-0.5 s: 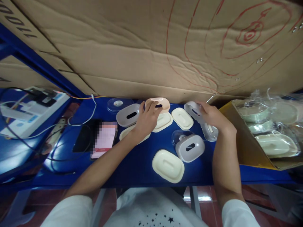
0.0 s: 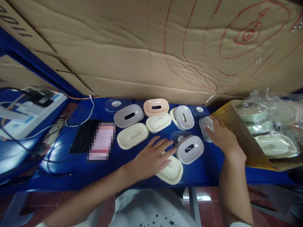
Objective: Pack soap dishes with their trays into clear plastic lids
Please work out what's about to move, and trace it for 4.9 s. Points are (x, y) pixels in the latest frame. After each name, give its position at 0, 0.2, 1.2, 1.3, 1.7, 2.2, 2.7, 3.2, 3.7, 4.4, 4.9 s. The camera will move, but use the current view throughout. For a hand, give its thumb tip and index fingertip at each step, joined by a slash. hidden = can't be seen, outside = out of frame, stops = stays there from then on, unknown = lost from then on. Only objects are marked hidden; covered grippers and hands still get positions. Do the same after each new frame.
grey slotted soap dish: (190, 149) (190, 149) (190, 149) (190, 149) (190, 149) (190, 149) (188, 155) (207, 159) (217, 160) stops
grey slotted soap dish: (207, 128) (206, 127) (198, 124) (197, 125) (196, 124) (208, 116) (207, 127) stops
cream oval tray: (170, 169) (168, 163) (165, 155) (165, 155) (164, 157) (157, 151) (151, 151) (152, 150) (152, 150) (151, 150) (149, 153)
clear plastic lid with sticker: (179, 138) (179, 138) (179, 138) (179, 138) (179, 138) (179, 138) (179, 138) (182, 148) (180, 160) stops
clear plastic lid with sticker: (207, 127) (207, 126) (176, 121) (176, 121) (176, 121) (176, 121) (176, 121) (176, 121) (176, 121) (179, 117) (187, 127)
left hand: (170, 159)/(175, 150) (164, 172)/(168, 162) (156, 156)/(162, 152) (156, 157)/(161, 152) (156, 157)/(162, 152) (147, 154)/(155, 150) (149, 166)/(148, 155) (178, 163)/(182, 151) (153, 159)/(150, 145) (153, 160)/(150, 148) (132, 141)/(135, 136)
right hand: (205, 124)/(209, 118) (207, 130)/(209, 122) (195, 129)/(198, 125) (198, 127)/(198, 124) (192, 128)/(194, 124) (205, 122)/(204, 116) (192, 155)/(191, 141) (215, 159)/(219, 152) (170, 134)/(170, 121) (183, 122)/(182, 114) (167, 135)/(167, 124)

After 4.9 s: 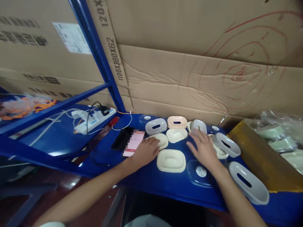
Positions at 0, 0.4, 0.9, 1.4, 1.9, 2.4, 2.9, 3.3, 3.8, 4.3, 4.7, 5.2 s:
peach slotted soap dish: (177, 123) (177, 123) (177, 123) (177, 123) (178, 125) (173, 161) (174, 156) (173, 155) (174, 157) (177, 159) (176, 157) (177, 154)
clear plastic lid with sticker: (201, 173) (201, 173) (201, 173) (201, 173) (201, 173) (201, 173) (201, 173) (201, 171) (201, 170) (185, 160) (184, 162) (177, 152)
clear plastic lid with sticker: (205, 141) (213, 150) stops
left hand: (157, 146)/(160, 143) (159, 149)/(163, 146) (174, 172)/(174, 161) (169, 156)/(169, 148) (166, 180)/(168, 165) (165, 173)/(172, 161) (166, 166)/(169, 160) (166, 162)/(167, 163) (164, 165)/(166, 165) (165, 163)/(169, 165) (167, 165)/(172, 160) (165, 163)/(174, 159)
right hand: (188, 143)/(188, 134) (176, 175)/(169, 158) (188, 147)/(184, 145) (186, 148)/(182, 144) (182, 133)/(181, 130) (179, 170)/(174, 166) (182, 165)/(174, 164) (182, 165)/(172, 161) (206, 182)/(191, 158) (185, 180)/(178, 150) (186, 174)/(180, 156) (182, 166)/(177, 147)

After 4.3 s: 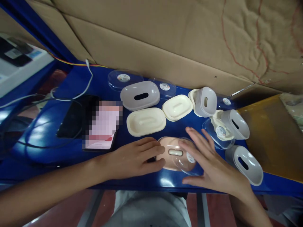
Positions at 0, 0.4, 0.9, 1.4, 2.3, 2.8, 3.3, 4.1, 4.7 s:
grey slotted soap dish: (140, 96) (140, 96) (140, 96) (140, 96) (142, 95) (150, 120) (167, 134) (170, 144) (174, 152)
peach slotted soap dish: (174, 153) (175, 151) (176, 145) (172, 143) (194, 122) (197, 124) stops
clear plastic lid with sticker: (187, 156) (185, 159) (177, 145) (173, 142) (197, 121) stops
clear plastic lid with sticker: (219, 134) (219, 134) (219, 134) (219, 134) (219, 134) (219, 134) (219, 134) (225, 145) (218, 148)
left hand: (157, 159)/(163, 162) (160, 162)/(167, 156) (156, 157)/(170, 153) (156, 149)/(166, 145) (144, 108)/(142, 86) (149, 132)/(145, 117) (158, 148)/(165, 132) (164, 157)/(175, 143) (166, 167)/(181, 138)
right hand: (183, 177)/(178, 144) (186, 171)/(181, 152) (181, 161)/(177, 139) (178, 158)/(171, 139) (198, 136)/(191, 124) (184, 148)/(177, 141) (180, 147)/(168, 140) (213, 146)/(227, 136) (199, 152)/(215, 138)

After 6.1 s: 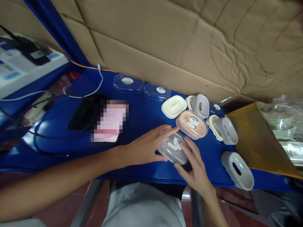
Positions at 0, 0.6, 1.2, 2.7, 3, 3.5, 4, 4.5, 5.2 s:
grey slotted soap dish: (173, 148) (173, 148) (173, 149) (150, 110) (146, 106) stops
grey slotted soap dish: (238, 170) (238, 170) (238, 170) (215, 146) (207, 161) (184, 148) (180, 151) (191, 152) (173, 160)
cream oval tray: (174, 107) (174, 107) (174, 107) (174, 107) (174, 107) (175, 110) (179, 134) (159, 136) (165, 142)
clear plastic lid with sticker: (176, 146) (175, 146) (174, 147) (149, 107) (146, 102) stops
left hand: (166, 159)/(179, 129) (161, 158)/(178, 132) (161, 159)/(180, 135) (146, 119)/(145, 101) (169, 123)/(178, 111) (174, 122)/(178, 119) (164, 148)/(180, 146) (141, 151)/(160, 148) (152, 162)/(160, 142)
right hand: (176, 162)/(180, 143) (178, 165)/(177, 146) (178, 165)/(175, 151) (206, 153)/(208, 143) (198, 168)/(196, 157) (189, 151)/(184, 138) (186, 165)/(193, 146) (197, 170)/(196, 164) (179, 174)/(176, 160)

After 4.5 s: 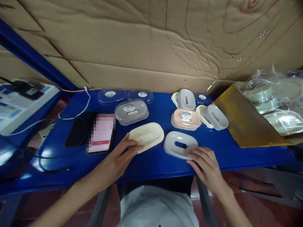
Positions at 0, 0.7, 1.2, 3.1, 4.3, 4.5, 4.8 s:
grey slotted soap dish: (181, 145) (162, 156) (161, 144) (158, 134) (159, 147) stops
cream oval tray: (146, 137) (155, 141) hidden hidden hidden hidden hidden
clear plastic lid with sticker: (202, 99) (202, 99) (202, 99) (203, 97) (161, 145) stops
left hand: (130, 154)/(145, 147) (146, 162)/(146, 142) (152, 159)/(159, 137) (151, 146)/(157, 129) (157, 161)/(162, 132) (157, 160)/(162, 132) (154, 161)/(163, 134)
right hand: (190, 161)/(186, 155) (170, 168)/(164, 155) (164, 157)/(158, 146) (198, 102)/(202, 91) (162, 159)/(160, 136) (161, 157)/(159, 134) (162, 161)/(158, 141)

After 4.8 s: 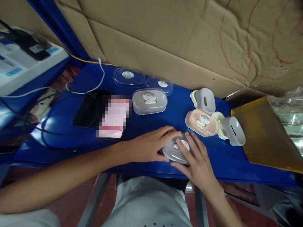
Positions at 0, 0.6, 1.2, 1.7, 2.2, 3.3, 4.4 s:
peach slotted soap dish: (202, 123) (202, 123) (202, 123) (205, 135) (213, 134) (222, 144) (222, 144)
grey slotted soap dish: (205, 100) (205, 100) (205, 100) (205, 100) (205, 100) (194, 142) (176, 132)
grey slotted soap dish: (178, 148) (179, 150) (179, 146) (175, 126) (183, 110) (179, 96) (179, 96)
grey slotted soap dish: (234, 131) (234, 131) (234, 131) (234, 131) (234, 131) (234, 131) (230, 123)
cream oval tray: (194, 98) (194, 98) (194, 98) (194, 98) (194, 98) (176, 137) hidden
clear plastic lid with sticker: (204, 120) (204, 120) (204, 120) (208, 132) (214, 132) (223, 141) (223, 141)
clear plastic lid with sticker: (181, 146) (182, 148) (181, 143) (177, 123) (185, 108) (180, 92) (180, 92)
left hand: (166, 159)/(183, 133) (167, 159)/(183, 135) (169, 157)/(183, 136) (163, 133)/(172, 122) (179, 120)/(184, 111) (172, 155)/(190, 150) (165, 141)/(174, 126)
right hand: (174, 161)/(178, 141) (175, 164)/(175, 149) (183, 175)/(181, 146) (210, 148)/(213, 139) (213, 132)/(218, 119) (198, 163)/(195, 153) (226, 122)/(224, 113)

